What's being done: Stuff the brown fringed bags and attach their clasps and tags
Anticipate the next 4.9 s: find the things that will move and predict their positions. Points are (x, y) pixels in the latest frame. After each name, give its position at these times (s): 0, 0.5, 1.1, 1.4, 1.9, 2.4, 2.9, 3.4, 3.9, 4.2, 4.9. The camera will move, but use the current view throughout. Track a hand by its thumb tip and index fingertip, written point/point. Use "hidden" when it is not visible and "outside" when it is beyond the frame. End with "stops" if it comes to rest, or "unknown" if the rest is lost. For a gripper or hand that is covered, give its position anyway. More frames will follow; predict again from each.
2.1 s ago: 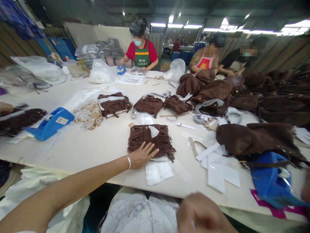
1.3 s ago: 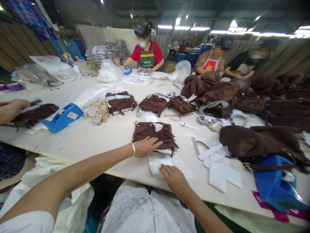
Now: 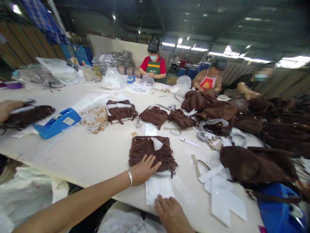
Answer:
left hand: (148, 171)/(160, 164) (150, 173)/(160, 165) (152, 179)/(160, 163) (153, 169)/(158, 164) (151, 165)/(155, 155) (152, 167)/(154, 159) stops
right hand: (159, 206)/(156, 203) (157, 207)/(156, 199) (155, 148)/(152, 146) (153, 154)/(151, 152) (156, 159)/(151, 152) outside (161, 213)/(157, 211) (158, 216)/(155, 204) (160, 215)/(159, 203) (157, 216)/(156, 201) (161, 215)/(156, 213)

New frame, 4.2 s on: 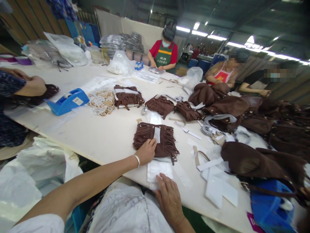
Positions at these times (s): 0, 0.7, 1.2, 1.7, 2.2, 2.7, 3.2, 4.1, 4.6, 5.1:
white tissue paper strip: (154, 171) (155, 174) (157, 160) (158, 149) (157, 148) (158, 148) (159, 148) (160, 148) (159, 146) (158, 145)
left hand: (155, 151)/(157, 143) (154, 151)/(158, 142) (154, 150)/(157, 142) (151, 147)/(157, 142) (153, 144)/(156, 138) (155, 145)/(158, 139) (158, 142)/(158, 136) (158, 149)/(158, 141) (158, 147)/(158, 139) (156, 144)/(159, 136)
right hand: (157, 191)/(157, 179) (161, 190)/(156, 188) (164, 155)/(161, 156) (158, 133)/(158, 135) (158, 133)/(158, 135) (158, 133)/(158, 135) (160, 133)/(161, 133) (159, 111)/(159, 109) (159, 111)/(160, 111) (158, 107)/(159, 108)

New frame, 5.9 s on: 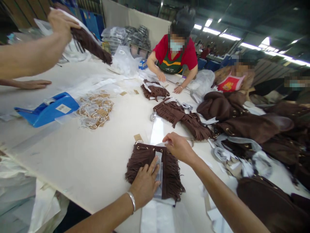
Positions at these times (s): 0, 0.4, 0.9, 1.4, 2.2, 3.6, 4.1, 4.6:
white tissue paper strip: (158, 175) (158, 171) (158, 166) (158, 165) (158, 166) hidden hidden (163, 171)
left hand: (158, 182)/(160, 167) (159, 183)/(160, 168) (157, 184)/(160, 171) (158, 183)/(158, 173) (156, 182)/(157, 174) unknown
right hand: (168, 144)/(165, 142) (164, 163)/(158, 155) (162, 174)/(160, 175) (158, 180)/(156, 179) (159, 185)/(154, 179) unknown

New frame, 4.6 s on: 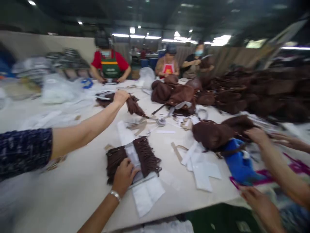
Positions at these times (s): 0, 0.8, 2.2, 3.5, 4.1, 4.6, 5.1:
brown fringed bag: (133, 162) (133, 162) (132, 162) (135, 167) (131, 159) (128, 157) (117, 142)
white tissue paper strip: (133, 159) (128, 159) (130, 165) (128, 165) (120, 162) (114, 154) (102, 137)
left hand: (137, 170)/(133, 172) (126, 174)/(130, 172) (129, 167)/(129, 166) (124, 186)/(129, 184) (101, 179)/(107, 163) (99, 165)/(105, 159) (87, 149)/(93, 144)

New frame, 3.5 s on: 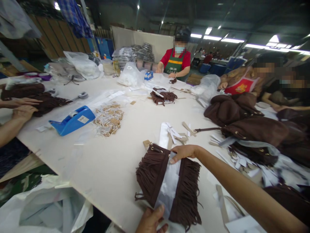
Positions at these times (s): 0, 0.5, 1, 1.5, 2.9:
brown fringed bag: (169, 184) (171, 176) (166, 168) (164, 147) (152, 138)
white tissue paper strip: (169, 183) (168, 180) (161, 162) (160, 140) (150, 126)
left hand: (160, 206)/(161, 202) (154, 193)/(157, 172) (148, 166)/(152, 160) (146, 144)/(150, 141) (139, 131)/(140, 127)
right hand: (173, 165)/(168, 164) (184, 164)/(173, 159) (178, 156)/(172, 153) (189, 135)/(183, 145) (184, 127)/(173, 134)

